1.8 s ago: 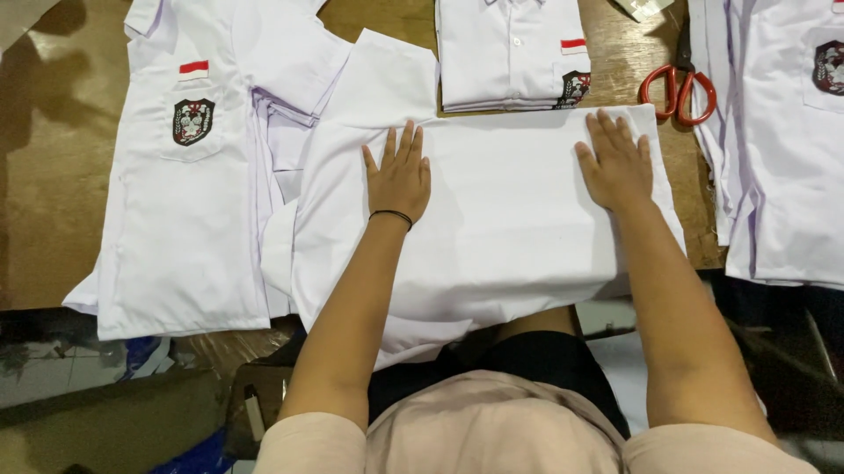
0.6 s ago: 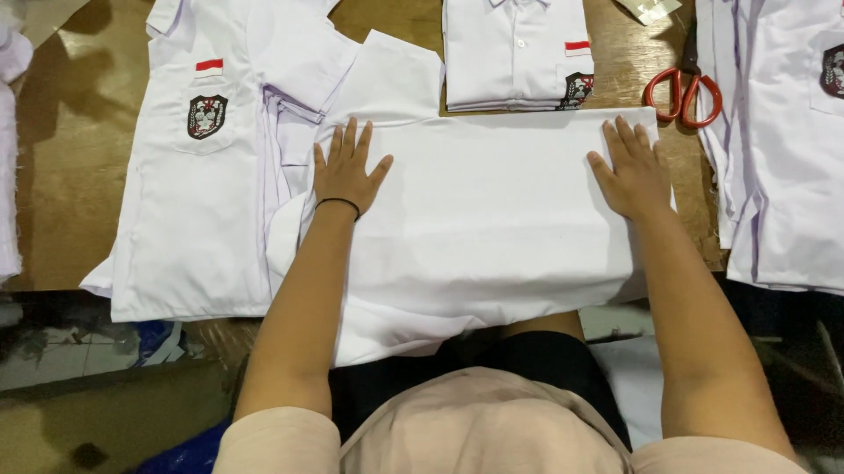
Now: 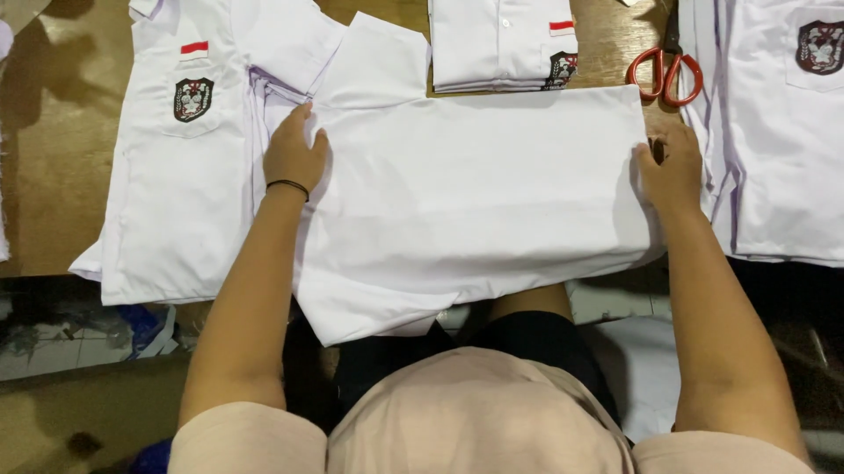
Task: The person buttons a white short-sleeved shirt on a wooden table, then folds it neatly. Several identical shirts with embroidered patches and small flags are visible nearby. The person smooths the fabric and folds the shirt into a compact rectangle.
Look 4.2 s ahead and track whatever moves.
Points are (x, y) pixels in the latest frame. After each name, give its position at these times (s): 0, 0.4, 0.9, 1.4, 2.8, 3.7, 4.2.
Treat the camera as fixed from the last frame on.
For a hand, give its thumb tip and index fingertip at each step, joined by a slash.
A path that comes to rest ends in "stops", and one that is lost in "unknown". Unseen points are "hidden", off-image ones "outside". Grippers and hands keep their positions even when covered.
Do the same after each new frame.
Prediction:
white short-sleeved shirt: (468, 195) (465, 202) (471, 205) (466, 166) (455, 127) (446, 135) (436, 128)
left hand: (318, 132)/(310, 105) (319, 127)/(295, 106) (326, 96)/(323, 107) (269, 17)/(240, 42) (387, 206)/(380, 178) (349, 302)/(352, 292) (325, 234)/(331, 206)
right hand: (644, 145)/(650, 133) (631, 130)/(651, 107) (631, 119)/(637, 118) (667, 46)/(700, 68) (588, 189)/(592, 161) (427, 273)/(413, 266) (440, 213)/(426, 207)

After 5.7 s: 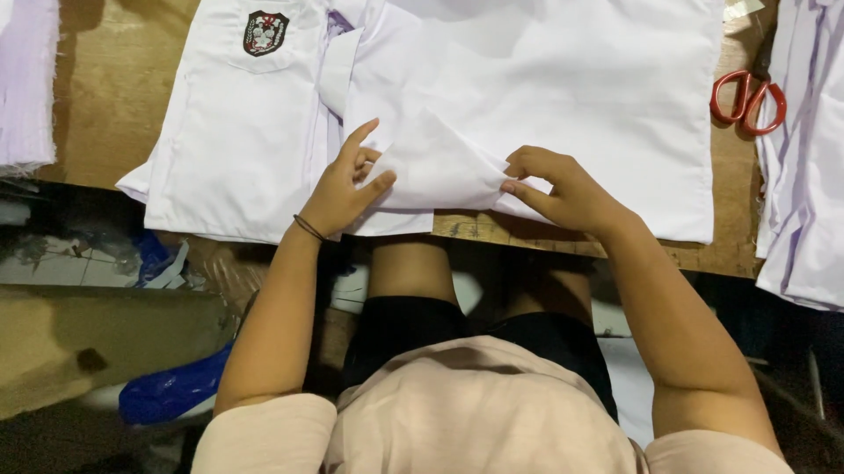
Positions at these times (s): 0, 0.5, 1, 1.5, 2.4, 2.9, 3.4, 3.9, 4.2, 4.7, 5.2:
white short-sleeved shirt: (525, 99) (534, 88) (546, 90) (538, 91) (536, 95) (535, 119) (532, 122) (538, 120) (540, 119) (541, 118) (553, 120)
left hand: (389, 173)/(374, 124) (400, 116)/(400, 117) (389, 103)/(396, 105) (388, 62)/(397, 47) (361, 135)/(347, 144) (354, 141)/(343, 145) (361, 149)/(352, 148) (385, 119)/(375, 122) (378, 112)/(375, 110) (398, 122)/(384, 86) (505, 186)/(500, 148)
right hand: (507, 187)/(506, 186) (534, 180)/(537, 139) (695, 228)/(693, 218) (696, 150)/(694, 157) (715, 161)/(714, 166) (708, 193)/(715, 197) (696, 195)/(702, 203) (702, 184)/(709, 190) (703, 182)/(709, 186) (714, 188)/(728, 187) (515, 210)/(513, 176)

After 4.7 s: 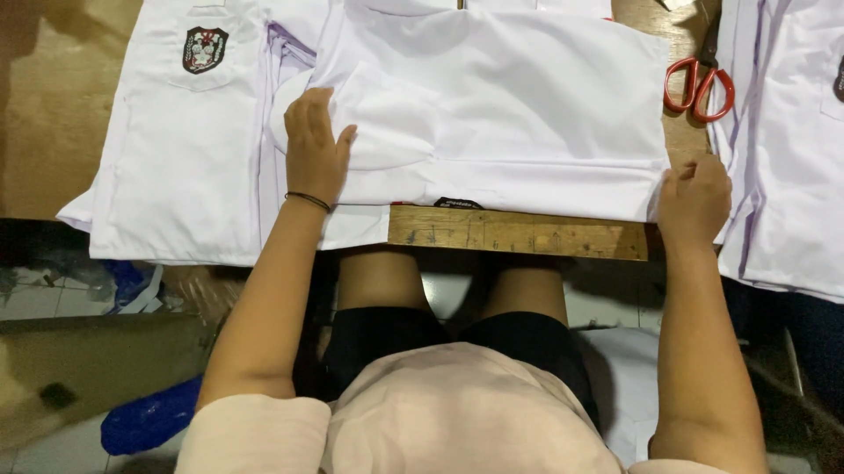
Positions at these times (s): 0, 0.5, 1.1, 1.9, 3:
left hand: (350, 128)/(331, 93) (464, 185)/(457, 147) (467, 187)/(461, 151) (425, 210)/(417, 177) (316, 201)/(303, 193)
right hand: (674, 173)/(686, 172) (475, 210)/(472, 175) (622, 195)/(641, 169) (549, 206)/(554, 176) (671, 205)/(702, 189)

